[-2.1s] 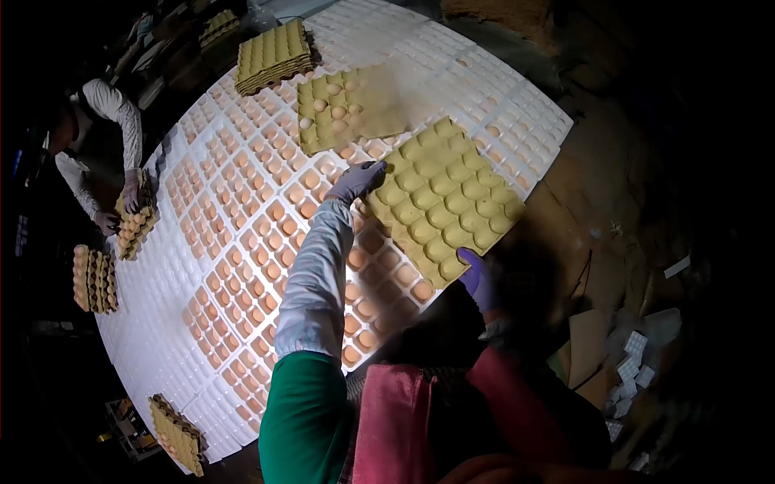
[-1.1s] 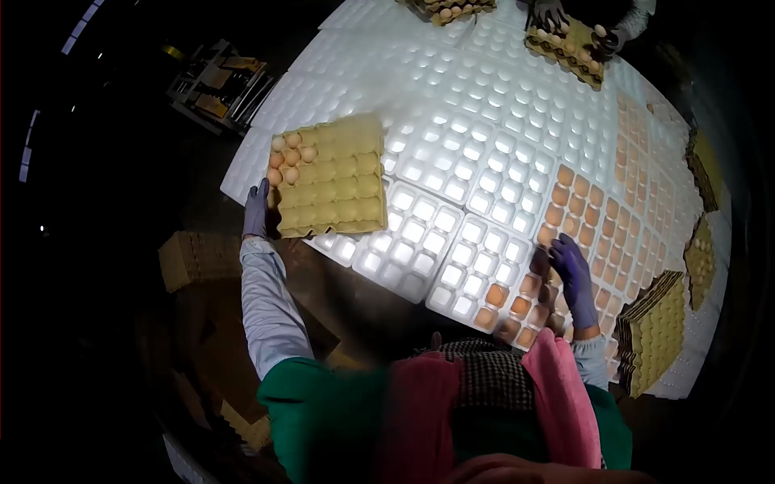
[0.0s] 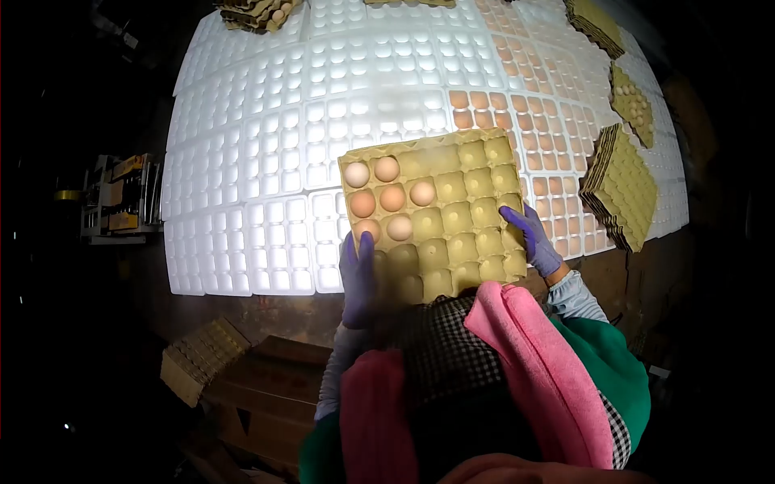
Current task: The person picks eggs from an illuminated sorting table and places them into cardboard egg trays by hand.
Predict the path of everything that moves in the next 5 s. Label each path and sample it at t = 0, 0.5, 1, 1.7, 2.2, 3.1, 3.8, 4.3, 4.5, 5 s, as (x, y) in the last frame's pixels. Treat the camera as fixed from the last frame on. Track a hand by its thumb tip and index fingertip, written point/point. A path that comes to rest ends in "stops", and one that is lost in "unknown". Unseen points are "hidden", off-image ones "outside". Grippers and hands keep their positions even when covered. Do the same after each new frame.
yellow cardboard egg tray: (436, 214) (468, 207) (468, 207) (468, 207) (468, 207) (468, 207) (467, 204) (548, 201) (642, 192) (629, 188)
yellow cardboard egg tray: (434, 218) hidden hidden hidden hidden hidden hidden (463, 205) stops
handful of brown eggs: (364, 214) (426, 194) (422, 184) (417, 151) (458, 71) hidden hidden hidden hidden hidden
handful of brown eggs: (409, 209) (459, 200) (450, 197) (452, 175) (509, 76) (488, 64) hidden hidden hidden hidden
brown egg: (386, 168) (442, 161) (442, 161) (442, 161) (442, 161) (442, 161) (462, 59) hidden hidden hidden
left hand: (369, 239)/(367, 230) (429, 224)/(425, 197) (426, 192)/(420, 178) (420, 169)/(418, 150) (464, 75)/(458, 67) (451, 61)/(445, 54) (422, 202)/(417, 193) (526, 163)/(519, 148) (515, 199)/(509, 180) (438, 274)/(440, 256)
right hand: (499, 208)/(493, 196) (499, 197)/(501, 169) (453, 223)/(450, 210) (455, 190)/(457, 175) (505, 81)/(507, 70) (473, 129)/(458, 114) (456, 72)/(451, 63) (617, 237)/(615, 228) (670, 239)/(668, 236) (626, 219)/(630, 208)

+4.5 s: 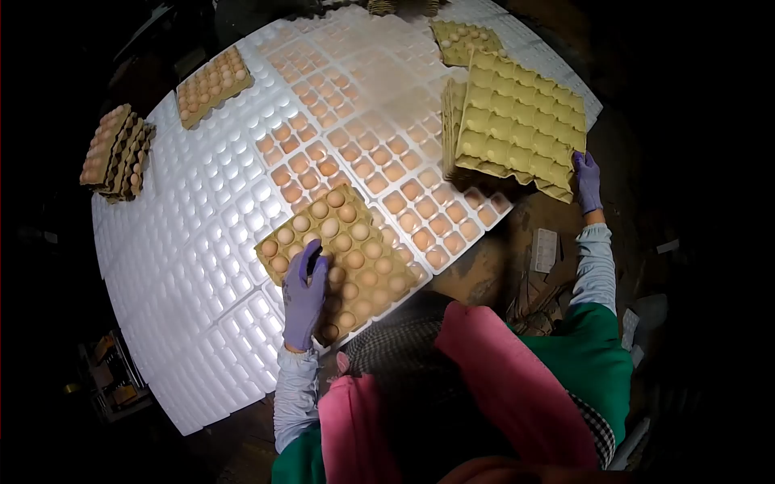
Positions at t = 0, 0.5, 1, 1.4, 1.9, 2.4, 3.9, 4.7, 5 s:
yellow cardboard egg tray: (522, 122) (495, 133) stops
handful of brown eggs: hidden (336, 326) (331, 329) (308, 345) (288, 315) (237, 215) stops
handful of brown eggs: hidden (396, 283) (412, 257) (405, 246) (372, 242) (270, 184) hidden (269, 200) (269, 200)
handful of brown eggs: hidden hidden hidden hidden hidden (272, 252) (251, 255) (247, 262) (205, 220)
handful of brown eggs: hidden hidden hidden hidden hidden hidden (322, 199) (303, 206) (266, 178)
left hand: (322, 263)/(315, 245) (334, 340)/(324, 326) (333, 325)/(325, 319) (312, 340)/(298, 328) (295, 317)/(280, 307) (247, 223)/(245, 211) (249, 252)/(245, 236) (237, 261)/(244, 251) (206, 219)/(206, 216)
right hand: (573, 151)/(570, 147) (493, 177)/(492, 162) (404, 262)/(396, 254) (402, 251)/(389, 239) (368, 252)/(363, 234) (259, 207)/(254, 196) (333, 211)/(326, 204) (324, 215)/(317, 202) (279, 182)/(282, 173)

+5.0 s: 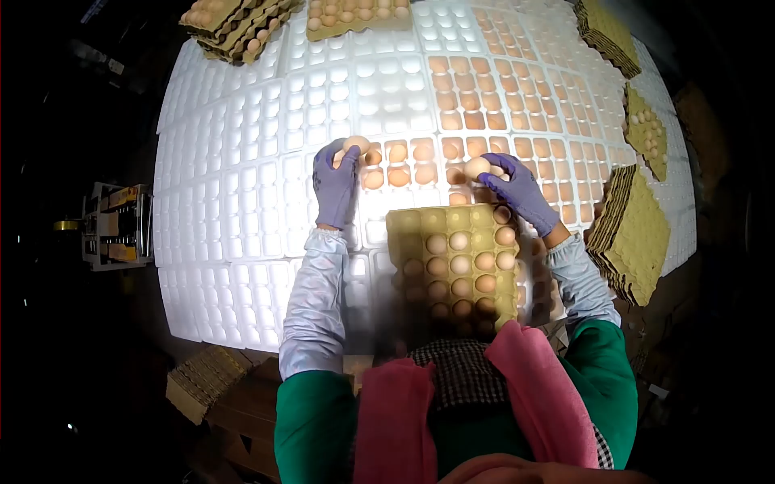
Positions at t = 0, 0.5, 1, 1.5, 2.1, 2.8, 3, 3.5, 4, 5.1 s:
handful of brown eggs: (351, 150) (390, 113) (375, 111) hidden hidden hidden hidden hidden hidden hidden
handful of brown eggs: (483, 169) (411, 96) (413, 107) hidden hidden hidden hidden hidden hidden hidden
handful of brown eggs: hidden hidden (437, 235) (456, 240) (403, 257) (371, 208) (348, 204) hidden hidden hidden
handful of brown eggs: hidden hidden (499, 212) (541, 220) (527, 264) (433, 191) (404, 186) (369, 183) (341, 181) (341, 181)
handful of brown eggs: hidden hidden hidden hidden hidden hidden hidden hidden (413, 284) (433, 291)
handful of brown eggs: hidden hidden hidden hidden hidden hidden hidden hidden (461, 264) (484, 276)
left hand: (355, 151)/(351, 144) (395, 109)/(396, 102) (399, 153)/(402, 144) (454, 238)/(452, 223) (419, 255)/(418, 231) (373, 215)/(369, 199) (359, 210)/(357, 194) (337, 189)/(333, 172) (413, 278)/(418, 256) (437, 303)/(427, 290)
right hand: (481, 175)/(480, 161) (409, 105)/(406, 92) (467, 160)/(459, 144) (537, 222)/(533, 205) (525, 274)/(525, 252) (438, 202)/(439, 186) (411, 198)/(406, 191) (328, 158)/(323, 146) (458, 274)/(450, 256) (491, 295)/(493, 278)

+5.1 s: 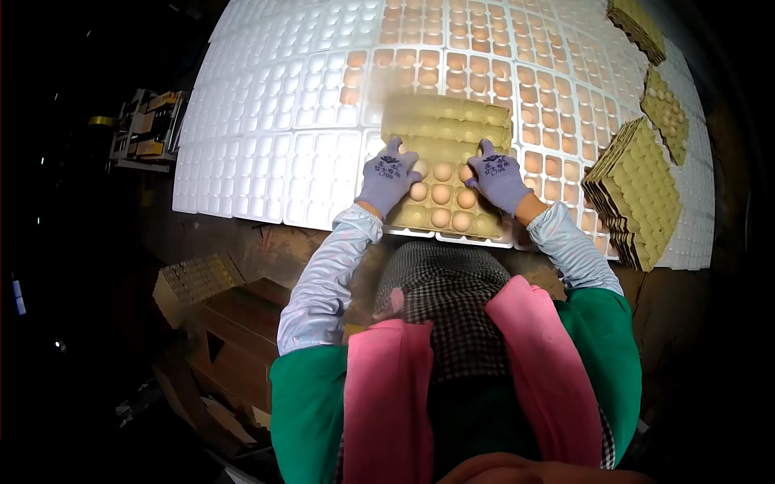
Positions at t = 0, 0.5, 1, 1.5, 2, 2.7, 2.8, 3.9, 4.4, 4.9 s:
handful of brown eggs: (413, 163) (329, 211) (328, 205) (328, 205) (328, 205) (328, 205) (328, 205) (328, 205) (328, 205) hidden
handful of brown eggs: (470, 171) (361, 187) (340, 165) (346, 151) (346, 151) (346, 151) (346, 151) (346, 151) (346, 151) hidden
handful of brown eggs: (430, 194) (430, 194) (430, 194) (430, 194) (440, 194) (422, 181) (381, 188) (302, 190) hidden hidden
handful of brown eggs: (464, 209) (464, 209) (464, 209) (447, 181) (467, 199) (473, 213) (497, 212) (326, 164) hidden hidden
left hand: (414, 174)/(407, 160) (332, 217)/(325, 201) (326, 191)/(326, 175) (403, 198)/(409, 182) (444, 196)/(447, 177) (433, 185)/(440, 161) (391, 180)/(402, 156) (291, 195)/(288, 180) (296, 160)/(293, 146) (393, 176)/(386, 162)
right hand: (472, 183)/(476, 167) (359, 198)/(355, 178) (324, 152)/(324, 137) (441, 173)/(445, 156) (476, 202)/(474, 183) (476, 230)/(479, 211) (500, 217)/(494, 210) (312, 174)/(313, 157) (291, 142)/(289, 126) (495, 188)/(517, 191)

